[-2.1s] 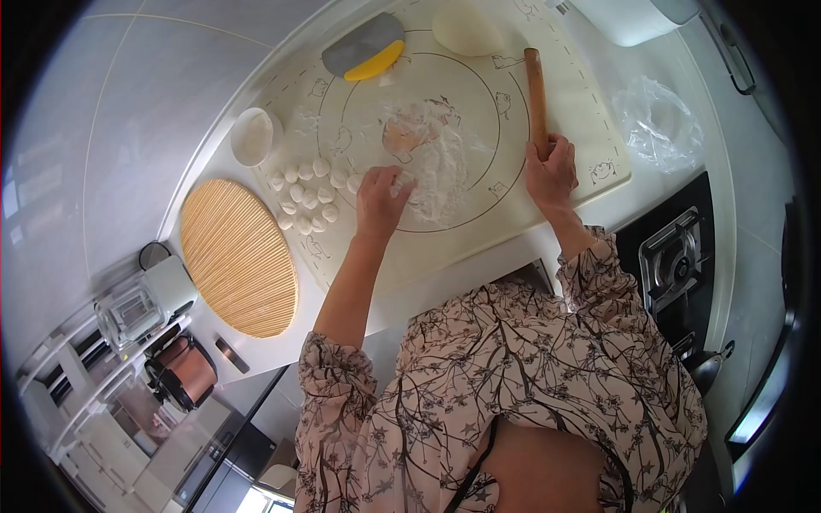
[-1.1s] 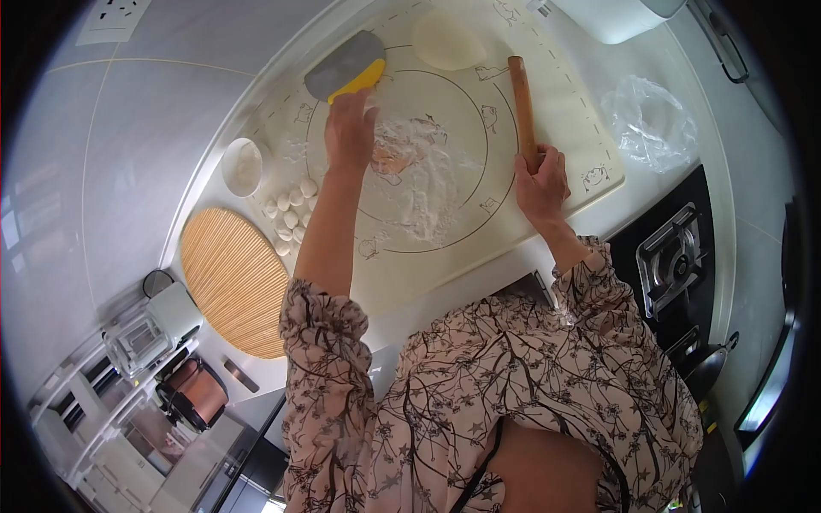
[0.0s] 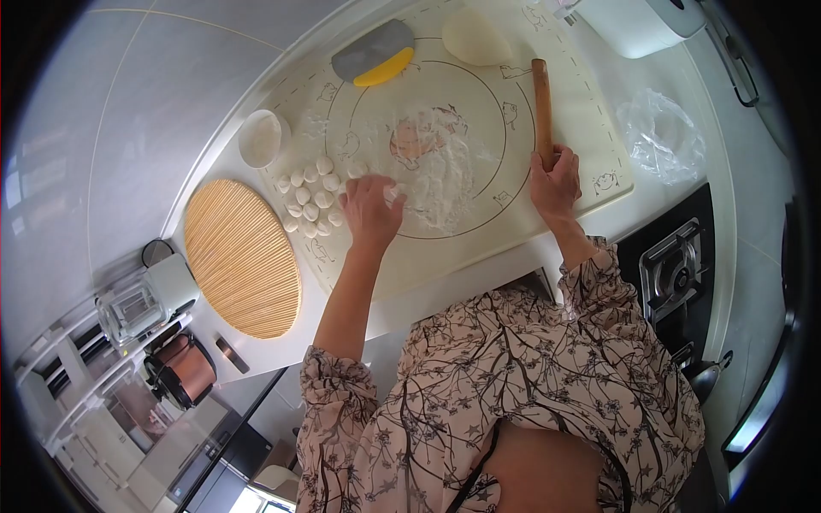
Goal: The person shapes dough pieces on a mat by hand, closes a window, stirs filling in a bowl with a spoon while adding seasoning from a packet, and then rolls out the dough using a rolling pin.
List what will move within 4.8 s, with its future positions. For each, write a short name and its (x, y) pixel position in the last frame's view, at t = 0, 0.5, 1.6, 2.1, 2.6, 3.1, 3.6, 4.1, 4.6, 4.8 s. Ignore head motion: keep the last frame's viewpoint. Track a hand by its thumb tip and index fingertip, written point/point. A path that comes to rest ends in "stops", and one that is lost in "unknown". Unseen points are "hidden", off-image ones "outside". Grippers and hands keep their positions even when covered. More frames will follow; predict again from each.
left hand: (403, 197)/(389, 178) (411, 145)/(385, 117) unknown

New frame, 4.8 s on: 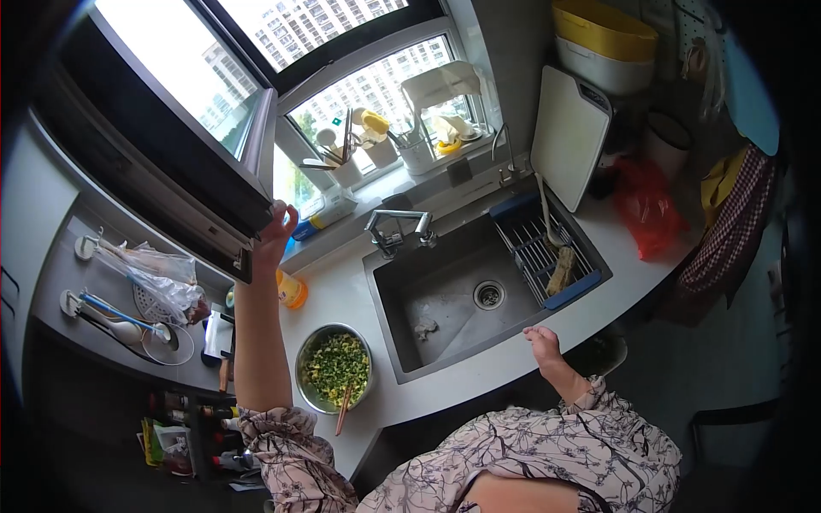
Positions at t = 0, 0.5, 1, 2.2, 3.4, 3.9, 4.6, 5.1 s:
window sash: (167, 109) (132, 156) (119, 194) (174, 196) hidden hidden hidden hidden
large steel bowl of filling: (335, 368) (335, 368) (335, 368) (333, 371) (310, 454) (305, 462) (305, 462) hidden
small white bowl of filling: (277, 512) (277, 512) (277, 512) (277, 512) (277, 512) (296, 510) outside hidden
left hand: (251, 205)/(257, 202) (190, 259)/(193, 245) (182, 271)/(182, 255) (357, 413)/(339, 405) outside outside outside unknown
right hand: (527, 333)/(523, 332) (527, 324)/(522, 321) (530, 323)/(525, 321) (363, 378)/(362, 378) (337, 453)/(341, 453) (385, 468)/(397, 470) outside unknown

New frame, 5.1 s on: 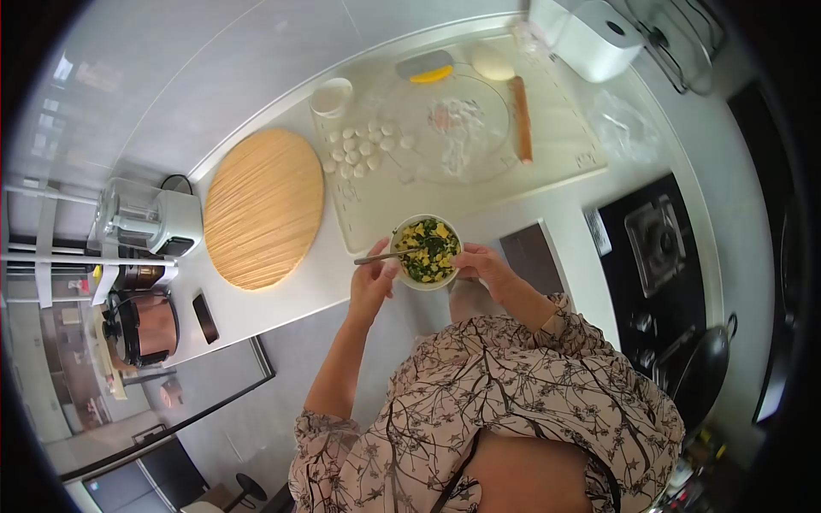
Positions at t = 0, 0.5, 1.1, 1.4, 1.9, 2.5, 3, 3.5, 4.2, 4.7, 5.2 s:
wooden rolling pin: (522, 118) (522, 118) (522, 118) (522, 118) (522, 118) (522, 118) (522, 118) (518, 117) (479, 89) stops
small white bowl of filling: (426, 251) (412, 169) (395, 135) (389, 149) (384, 145) (310, 133) (281, 164) (290, 162) (280, 171) (315, 192) (512, 191)
metal spoon: (382, 256) (386, 173) (334, 127) (286, 75) (280, 62) (282, 147) (262, 178) (264, 179) (264, 179) (281, 195) (518, 153)
left hand: (393, 260)/(388, 246) (380, 189)/(384, 180) (304, 135)/(316, 141) (232, 80)/(243, 90) (222, 57)/(241, 71) (296, 165)/(298, 156) (279, 185)/(278, 181) (346, 201)/(343, 194) (279, 193)/(281, 192) (307, 209)/(297, 197) (469, 182)/(484, 173)
right hand: (452, 258)/(442, 254) (438, 185)/(430, 185) (428, 157)/(419, 157) (435, 164)/(416, 166) (429, 157)/(413, 162) (339, 142)/(335, 152) (356, 156)/(361, 157) (516, 153)/(528, 147) (470, 155)/(479, 138) (426, 205)/(432, 192) (513, 222)/(512, 202)

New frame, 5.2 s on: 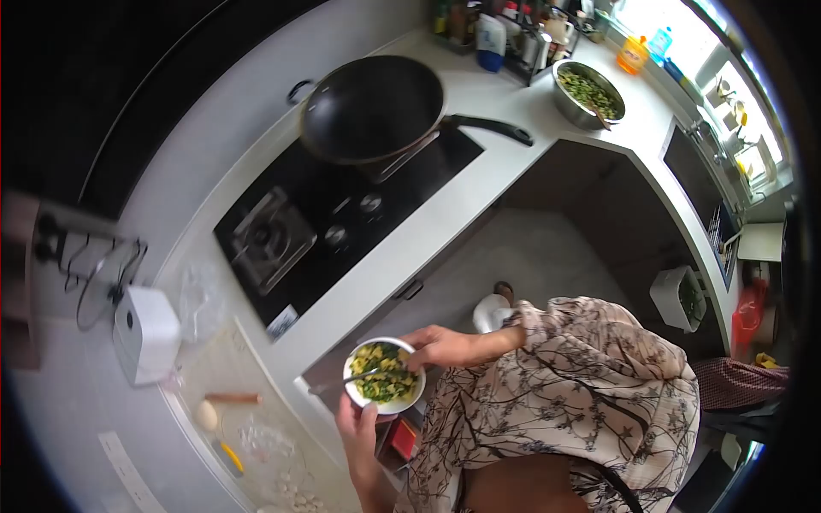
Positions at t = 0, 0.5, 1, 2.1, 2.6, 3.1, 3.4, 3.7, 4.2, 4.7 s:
small white bowl of filling: (384, 374) (449, 188) (499, 127) (493, 130) (485, 129) stops
metal spoon: (346, 380) (425, 156) (489, 103) (481, 102) (472, 101) (468, 106) stops
white and blue seasoning packet: (490, 42) (490, 42) (401, 117) (464, 76) (452, 81) (444, 91) (441, 95) (434, 97) (440, 101) (428, 116)
left hand: (373, 407)/(364, 383) (366, 139)/(369, 136) (414, 134)/(407, 142) (407, 115)/(411, 111) (396, 120)/(403, 116) (386, 124)/(394, 120) (387, 126)/(395, 122) (381, 125)/(389, 122) (394, 123)/(399, 121) (389, 131)/(391, 128)
right hand: (413, 371)/(392, 360) (483, 227)/(474, 216) (520, 168)/(516, 167) (503, 160)/(498, 156) (496, 161)/(491, 155) stops

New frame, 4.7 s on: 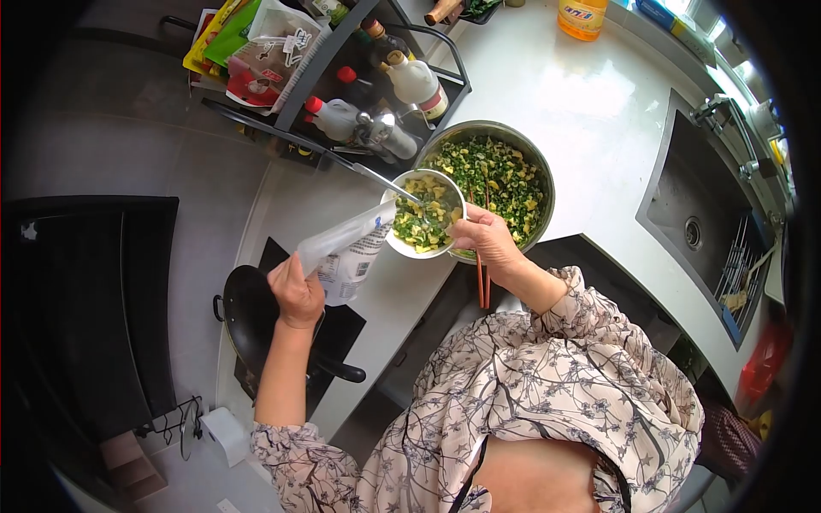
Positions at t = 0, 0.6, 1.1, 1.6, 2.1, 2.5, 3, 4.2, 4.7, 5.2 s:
small white bowl of filling: (423, 213) (453, 191) (468, 189) (420, 265) (355, 437) (357, 477) outside outside outside outside
metal spoon: (387, 183) (420, 155) (438, 154) (387, 257) (344, 488) (362, 510) outside outside outside outside
white and blue seasoning packet: (346, 253) (293, 215) (330, 169) (331, 175) (331, 175) (331, 175) hidden hidden hidden hidden
left hand: (311, 257)/(311, 253) (286, 236)/(294, 230) (348, 191)/(328, 182) (354, 247)/(365, 237) (354, 475)/(352, 471) (357, 511)/(356, 506) outside outside outside outside
right hand: (452, 229)/(441, 214) (483, 210)/(474, 196) (495, 209)/(487, 197) (450, 275)/(434, 248) (388, 426)/(371, 411) (370, 476)/(361, 467) outside/(339, 511) outside outside outside

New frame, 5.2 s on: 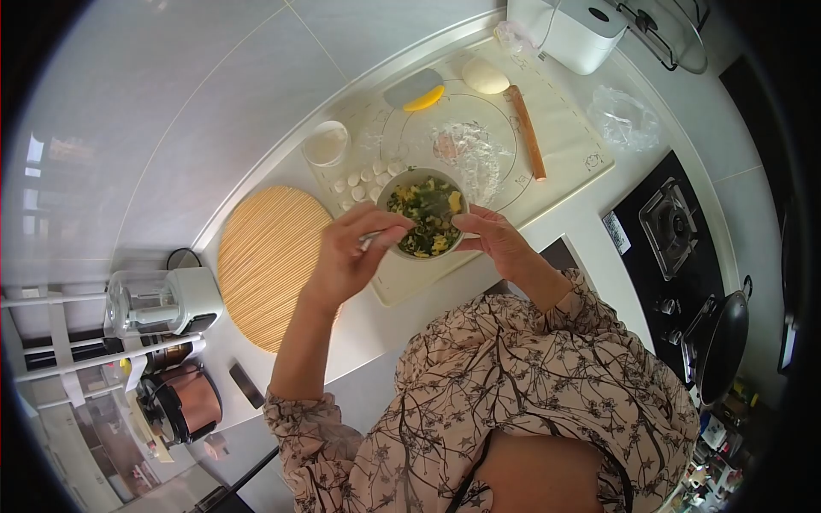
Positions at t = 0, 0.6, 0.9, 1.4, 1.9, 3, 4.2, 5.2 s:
wooden rolling pin: (527, 132) (527, 132) (527, 132) (527, 132) (527, 132) (527, 132) (527, 132) (501, 134)
small white bowl of filling: (422, 214) (424, 211) (424, 214) (425, 212) (429, 204) (378, 222) (306, 216) (344, 283)
metal spoon: (387, 232) (399, 243) (376, 222) (387, 232) (379, 218) (338, 243) (283, 247) (315, 295)
left hand: (400, 237)/(404, 226) (408, 246)/(411, 239) (387, 221)/(391, 210) (395, 236)/(400, 227) (390, 214)/(394, 206) (342, 240)/(339, 230) (302, 239)/(298, 226) (346, 320)/(345, 317)
right hand: (456, 214)/(440, 211) (459, 212)/(443, 207) (457, 214)/(440, 211) (459, 214)/(443, 208) (459, 211)/(446, 201) (403, 229)/(393, 218) (416, 161)/(418, 149) (505, 149)/(521, 124)

